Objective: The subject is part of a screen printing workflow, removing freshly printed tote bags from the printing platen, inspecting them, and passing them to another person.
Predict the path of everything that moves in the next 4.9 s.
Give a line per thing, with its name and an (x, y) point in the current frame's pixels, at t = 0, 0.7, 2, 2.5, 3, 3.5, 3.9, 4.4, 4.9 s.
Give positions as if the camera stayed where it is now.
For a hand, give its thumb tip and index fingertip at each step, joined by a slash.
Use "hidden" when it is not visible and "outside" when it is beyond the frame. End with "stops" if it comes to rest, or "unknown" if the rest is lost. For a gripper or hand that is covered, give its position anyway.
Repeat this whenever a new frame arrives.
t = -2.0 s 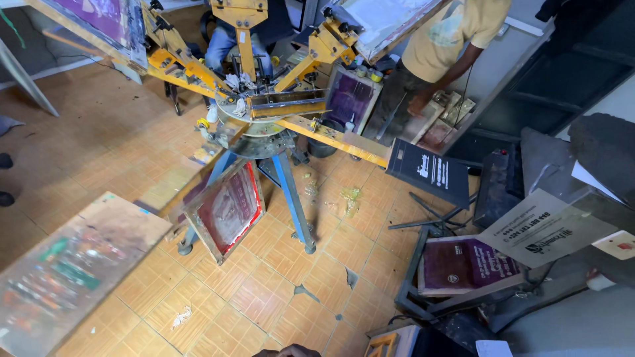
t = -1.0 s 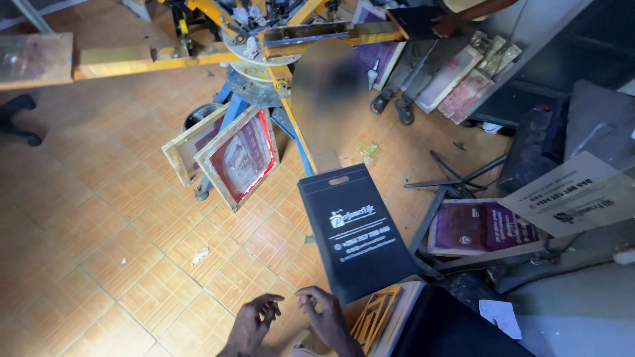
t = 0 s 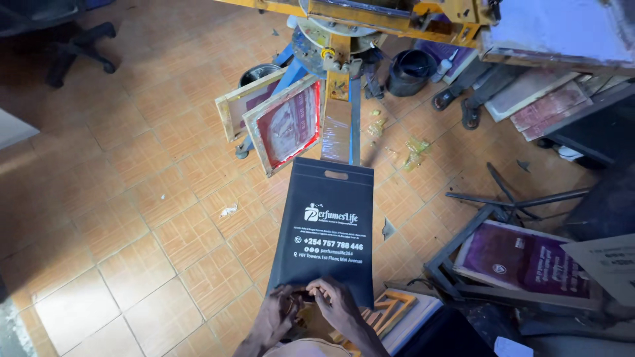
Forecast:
black printed tote bag: (325, 234) (341, 170) (309, 169) (303, 198) (286, 259) outside outside outside outside
left hand: (299, 299)/(306, 295) (296, 213)/(298, 204) (292, 207)/(297, 195) (278, 205)/(280, 212) (268, 246)/(268, 256) (259, 300)/(273, 304) (240, 349)/(254, 348) (205, 349)/(223, 349) (129, 354)/outside
right hand: (317, 289)/(307, 291) (330, 188)/(327, 177) (347, 203)/(338, 193) (369, 242)/(363, 246) (368, 284)/(362, 291) (359, 309)/(352, 305) (359, 347)/(354, 334) outside (273, 347)/(271, 341)

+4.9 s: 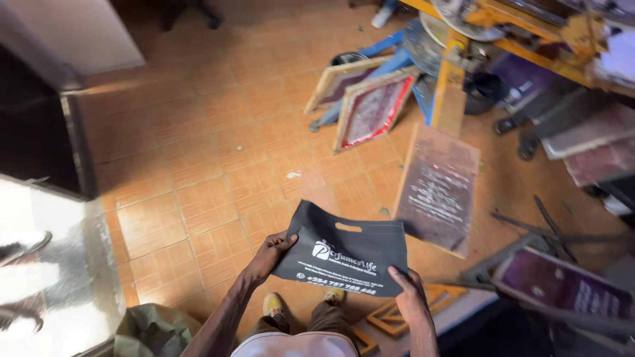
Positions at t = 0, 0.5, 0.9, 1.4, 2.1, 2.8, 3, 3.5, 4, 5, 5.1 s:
black printed tote bag: (342, 253) (256, 215) (153, 193) (43, 250) outside hidden hidden hidden hidden hidden hidden
left hand: (297, 236)/(301, 246) (200, 236)/(212, 229) (109, 250)/(115, 239) outside outside (46, 205)/(58, 193) (134, 181)/(145, 174) (301, 227)/(310, 225) (381, 205)/(392, 202) (438, 209)/(435, 209) (436, 216)/(437, 214)
right hand: (391, 270)/(385, 268) (311, 202)/(308, 207) (207, 160)/(203, 163) (62, 181)/(44, 174) outside (117, 179)/(116, 184) (217, 190)/(210, 193) (353, 234)/(346, 231) (417, 222)/(409, 219) (456, 219)/(449, 219) (463, 217)/(454, 218)

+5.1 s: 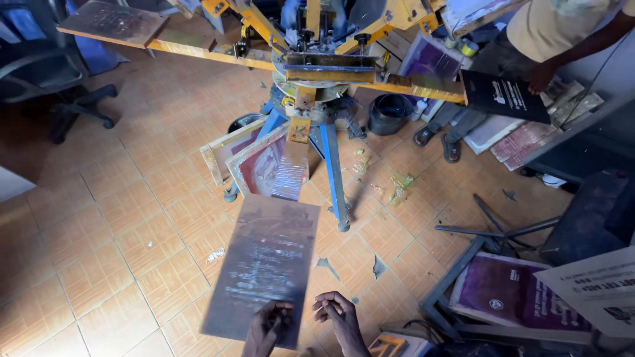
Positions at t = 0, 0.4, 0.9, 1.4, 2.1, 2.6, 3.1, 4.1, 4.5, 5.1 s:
black printed tote bag: (504, 96) (504, 96) (504, 96) (504, 96) (297, 273) (281, 271) (283, 273) (287, 267) (288, 273) (286, 276)
left hand: (283, 315)/(292, 307) (297, 317)/(313, 309) (268, 320)/(279, 321) (266, 324)/(278, 327) (248, 297)/(256, 294) (275, 244)/(281, 240) (283, 221)/(286, 218) (280, 222)/(282, 211) (245, 263)/(245, 257) (235, 280)/(224, 298)
right hand: (324, 300)/(318, 302) (331, 310)/(323, 310) (329, 314)/(322, 314) (298, 337)/(291, 338) (328, 313)/(319, 313) (297, 235)/(292, 220) (292, 223)/(302, 226) (297, 224)/(300, 227) (294, 221)/(297, 227) (339, 304)/(334, 313)

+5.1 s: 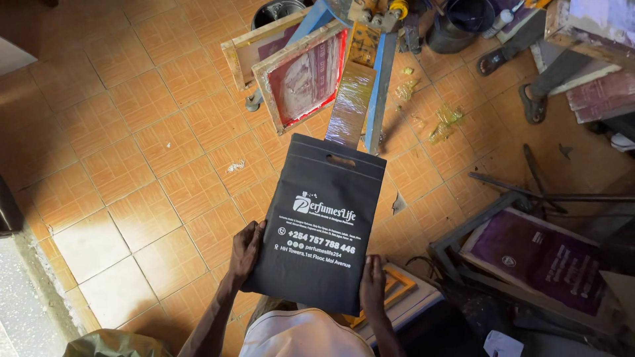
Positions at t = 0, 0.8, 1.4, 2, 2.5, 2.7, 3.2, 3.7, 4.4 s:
black printed tote bag: (317, 224) (315, 219) (315, 219) (319, 221) (324, 221) (326, 221) (331, 225) (326, 224) (324, 252)
left hand: (263, 223)/(250, 240) (251, 228)/(245, 240) (253, 258)/(248, 266) (256, 260)/(251, 262) (353, 293)/(355, 267) (352, 290)/(368, 282) (266, 269)/(255, 288) (258, 268)/(243, 284) (252, 297)/(237, 315)
right hand: (370, 259)/(361, 265) (350, 286)/(354, 287) (350, 279)/(352, 285) (354, 283)/(361, 291) (362, 282)/(369, 291) (368, 284)/(371, 292) (380, 284)/(386, 271) (361, 311)/(358, 322) (358, 333)/(359, 349)

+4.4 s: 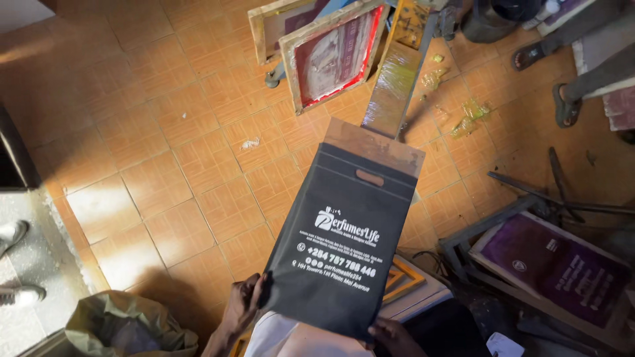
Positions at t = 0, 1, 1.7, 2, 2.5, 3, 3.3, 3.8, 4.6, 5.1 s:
black printed tote bag: (341, 240) (302, 313) (136, 300) (7, 314) outside outside outside hidden hidden hidden
left hand: (266, 278)/(249, 295) (223, 306)/(223, 314) (42, 339)/(31, 342) outside outside outside outside outside (147, 276)/(167, 271) (239, 244)/(253, 246)
right hand: (369, 325)/(369, 340) (357, 347)/(355, 334) (225, 273)/(218, 263) (74, 240)/(75, 239) outside outside outside outside (200, 284)/(196, 279) (302, 289)/(297, 278)

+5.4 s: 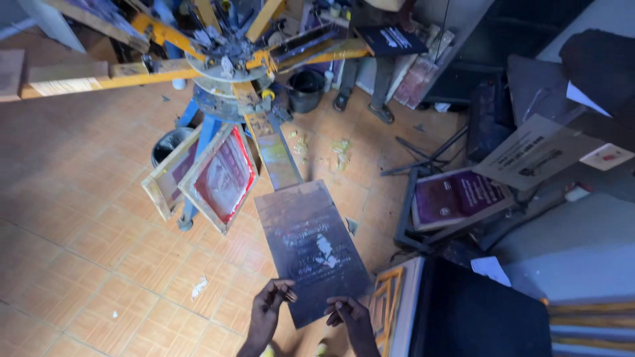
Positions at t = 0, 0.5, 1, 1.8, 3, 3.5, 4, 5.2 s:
black printed tote bag: (391, 40) (391, 40) (391, 40) (391, 40) (391, 40) (391, 40) (391, 40) (325, 235)
left hand: (283, 287)/(293, 283) (291, 314)/(299, 310) (317, 289)/(308, 271) (310, 287)/(297, 265) (279, 322)/(290, 309) (300, 324)/(310, 315) (304, 335)/(315, 319) (306, 247)/(307, 239)
right hand: (337, 302)/(329, 301) (326, 297)/(316, 297) (334, 276)/(325, 280) (329, 274)/(322, 279) (332, 286)/(326, 291) (336, 298)/(330, 305) (342, 295)/(336, 303) (314, 204)/(305, 193)

